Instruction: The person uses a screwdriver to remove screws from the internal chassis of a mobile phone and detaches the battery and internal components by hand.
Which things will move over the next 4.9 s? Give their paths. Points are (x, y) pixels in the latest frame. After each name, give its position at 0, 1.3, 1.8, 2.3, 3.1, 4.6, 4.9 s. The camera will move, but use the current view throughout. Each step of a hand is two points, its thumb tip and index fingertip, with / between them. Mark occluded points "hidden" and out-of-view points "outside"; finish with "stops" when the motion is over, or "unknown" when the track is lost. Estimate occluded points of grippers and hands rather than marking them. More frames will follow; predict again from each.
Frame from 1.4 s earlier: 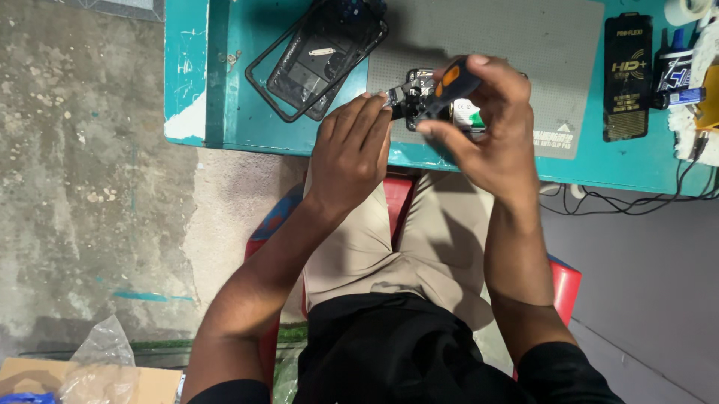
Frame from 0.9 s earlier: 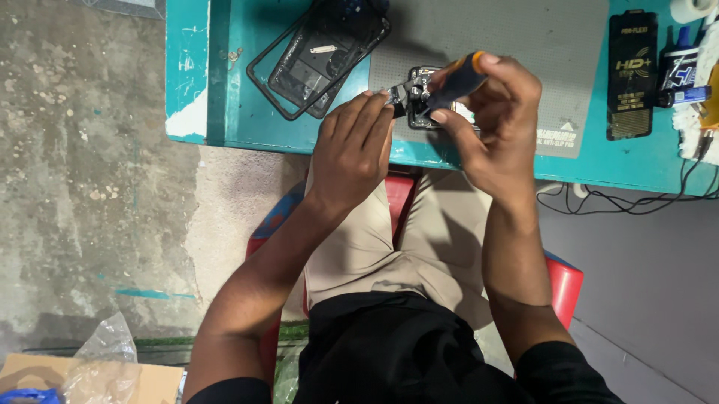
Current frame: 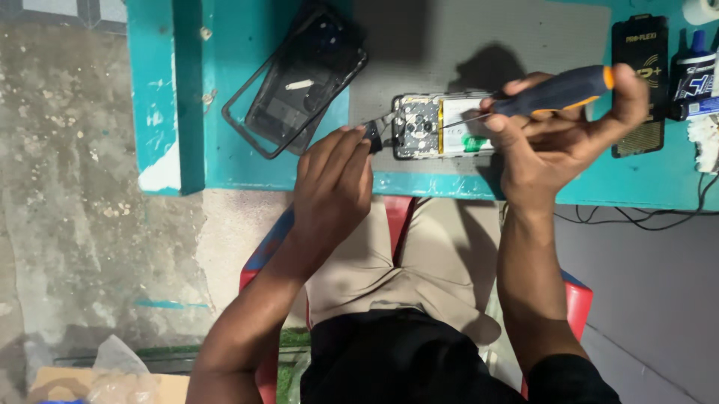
dark blue and orange screwdriver: (541, 97) (544, 112) (534, 107) (536, 112) (515, 121) (487, 122) (487, 138)
black motherboard cover with flap: (376, 130) (404, 63) (401, 70) (403, 105) (405, 101) (404, 107) (404, 111)
left hand: (367, 160)/(367, 141) (393, 137)/(399, 116) (392, 137)/(397, 117) (410, 158)/(402, 123) (391, 130)/(393, 122) (393, 134)/(395, 123) (412, 150)/(399, 116)
right hand: (492, 114)/(610, 82) (489, 126)/(619, 109) (481, 132)/(595, 101) (502, 122)/(587, 99) (489, 130)/(529, 112) (456, 130)/(534, 101) (455, 147)/(545, 111)

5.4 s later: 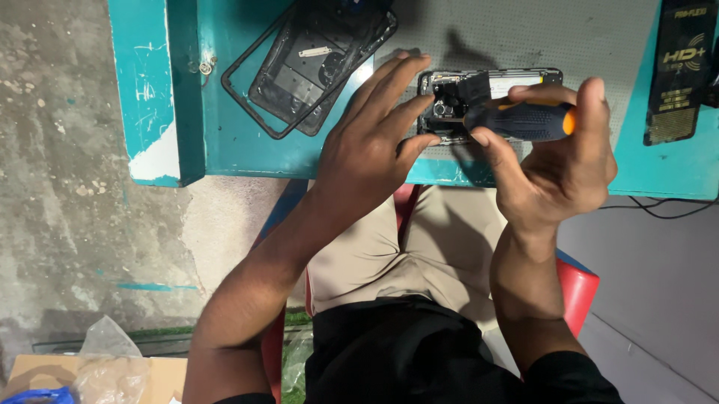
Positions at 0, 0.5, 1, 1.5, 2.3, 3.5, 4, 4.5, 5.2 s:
dark blue and orange screwdriver: (515, 120) (476, 108) (480, 88) (486, 77) (532, 83) (533, 102) (525, 101) (512, 76) (491, 70)
black motherboard cover with flap: (452, 101) (452, 101) (452, 101) (452, 101) (453, 106) (437, 85) (437, 68) stops
left hand: (437, 142)/(429, 101) (432, 139)/(424, 110) (434, 138)/(426, 100) (437, 146)/(428, 101) (446, 143)/(431, 77) (408, 97)/(406, 90) (405, 102)/(396, 98) (409, 100)/(398, 102) (407, 96)/(398, 101)
right hand: (475, 131)/(594, 82) (450, 129)/(507, 83) (442, 126)/(507, 59) (443, 113)/(518, 41) (475, 107)/(616, 62) (469, 122)/(609, 96) (460, 129)/(584, 97) (474, 107)/(569, 53) (454, 118)/(512, 52)

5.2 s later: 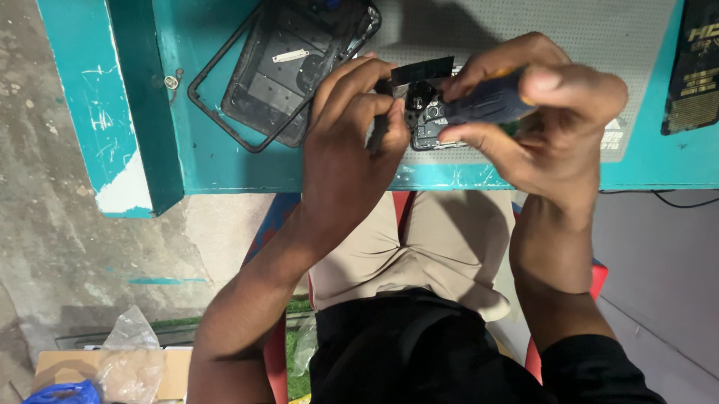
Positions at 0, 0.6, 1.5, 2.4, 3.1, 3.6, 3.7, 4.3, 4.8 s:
dark blue and orange screwdriver: (483, 104) (649, 43) (624, 25) stops
black motherboard cover with flap: (418, 92) (415, 87) (421, 74) (417, 105) (429, 98) (430, 97) (429, 95) (433, 96) (427, 104)
left hand: (399, 107)/(389, 113) (397, 103)/(385, 106) (407, 117)/(395, 52) (421, 142)/(405, 40) (418, 142)/(400, 49) (422, 141)/(396, 47) (421, 142)/(396, 47) (418, 141)/(401, 44) (417, 154)/(414, 45)
right hand: (448, 138)/(511, 79) (591, 77)/outside (467, 144)/(452, 72) (453, 123)/(420, 65) (440, 150)/(445, 45) (452, 137)/(449, 44) (453, 135)/(448, 42) (446, 145)/(516, 7) (437, 147)/outside

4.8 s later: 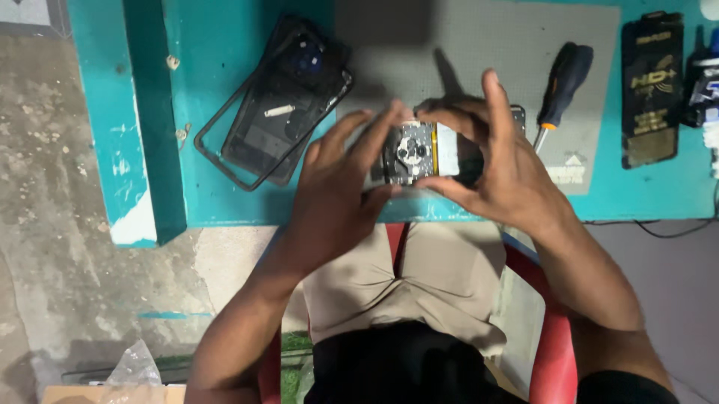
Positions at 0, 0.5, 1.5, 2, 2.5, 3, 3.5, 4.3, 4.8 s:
dark blue and orange screwdriver: (561, 94) (561, 94) (487, 113) (475, 121) (470, 124) (456, 124) (421, 111) (419, 114) (427, 99)
left hand: (399, 194)/(392, 107) (391, 183)/(413, 171) (391, 191)/(406, 174) (391, 192)/(404, 173) (391, 192)/(404, 174) (390, 192)/(404, 175) (390, 193)/(406, 173) (391, 189)/(404, 177) (390, 189)/(404, 171)
right hand: (417, 187)/(497, 75) (530, 126)/(595, 73) (455, 133)/(548, 84) (440, 139)/(549, 93) (436, 143)/(541, 100) (429, 147)/(522, 94) (408, 141)/(428, 83) (412, 145)/(427, 86) (404, 146)/(442, 77)

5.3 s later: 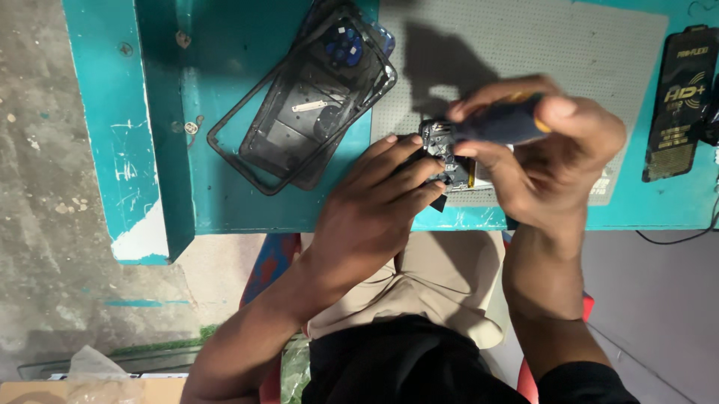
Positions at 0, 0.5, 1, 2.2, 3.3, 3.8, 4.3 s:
dark blue and orange screwdriver: (497, 123) (502, 117) (507, 119) (516, 110) (496, 140) (502, 138) (484, 149)
right hand: (460, 146)/(543, 94) (452, 154)/(537, 90) (445, 156)/(552, 99) (452, 142)/(582, 89) (464, 152)/(544, 137) (446, 165)/(541, 146) (457, 166)/(530, 150)

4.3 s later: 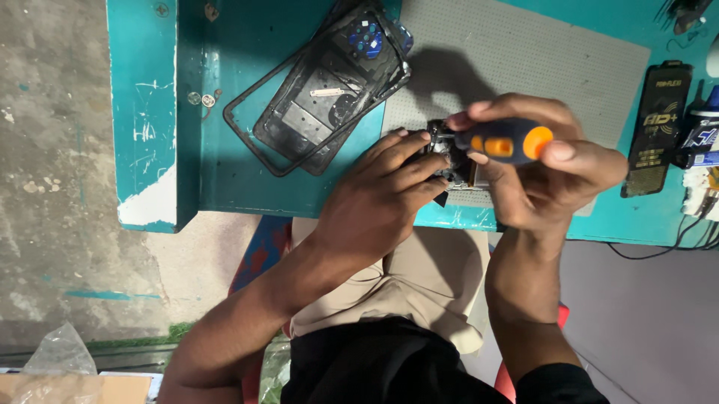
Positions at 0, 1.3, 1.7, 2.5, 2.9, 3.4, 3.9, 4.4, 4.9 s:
dark blue and orange screwdriver: (499, 140) (312, 130) (310, 120) (553, 104) (527, 120) (571, 119) (599, 142) (530, 182) (534, 182)
opened phone chassis with white battery: (485, 160) (485, 160) (485, 160) (485, 160) (485, 160) (485, 160) (503, 171) (508, 155) (514, 156)
black motherboard cover with flap: (444, 154) hidden hidden (446, 150) (447, 153) (450, 154) (444, 160) (461, 148) (467, 134)
left hand: (424, 195)/(441, 182) (407, 196)/(407, 196) (412, 188)/(416, 186) (425, 187)/(440, 179) (426, 189)/(440, 180) (425, 186)/(439, 179) (433, 188)/(446, 150) (457, 178)/(477, 119) (463, 151)/(471, 111)
right hand: (469, 158)/(544, 139) (336, 169)/(322, 102) (345, 141)/(334, 99) (495, 112)/(635, 93) (468, 131)/(593, 115) (515, 122)/(666, 115) (575, 137)/(638, 115) (505, 167)/(502, 159) (509, 167)/(507, 155)

